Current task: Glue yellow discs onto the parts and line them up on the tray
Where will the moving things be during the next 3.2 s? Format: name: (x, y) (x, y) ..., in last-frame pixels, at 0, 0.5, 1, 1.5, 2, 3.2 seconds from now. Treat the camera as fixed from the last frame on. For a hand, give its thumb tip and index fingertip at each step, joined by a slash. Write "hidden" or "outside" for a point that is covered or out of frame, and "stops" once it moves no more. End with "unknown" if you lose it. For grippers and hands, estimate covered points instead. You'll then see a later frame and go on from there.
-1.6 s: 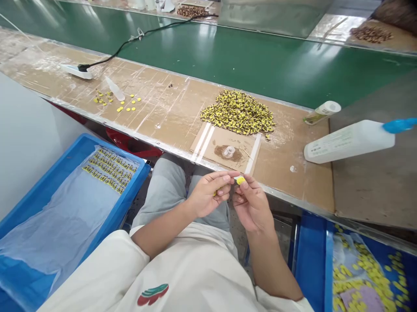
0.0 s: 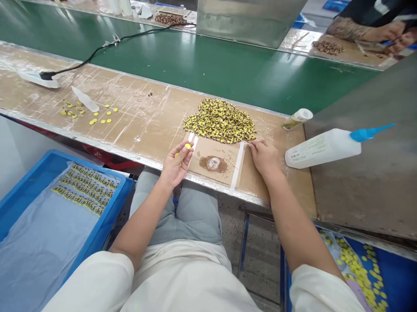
handful of yellow discs: (177, 155) (181, 155) (181, 155) (181, 155) (183, 166) (196, 178)
single yellow disc: (188, 146) (193, 147) (192, 147) (192, 147) (191, 147) (206, 161)
left hand: (187, 149)/(186, 143) (192, 149)/(192, 143) (193, 151)/(192, 143) (191, 149)/(192, 143) (189, 148)/(191, 143) (204, 163)/(208, 157)
right hand: (252, 146)/(251, 144) (242, 150)/(242, 151) (244, 153)/(244, 147) (222, 161)/(225, 156) (219, 164)/(219, 160) (231, 159)/(237, 150)

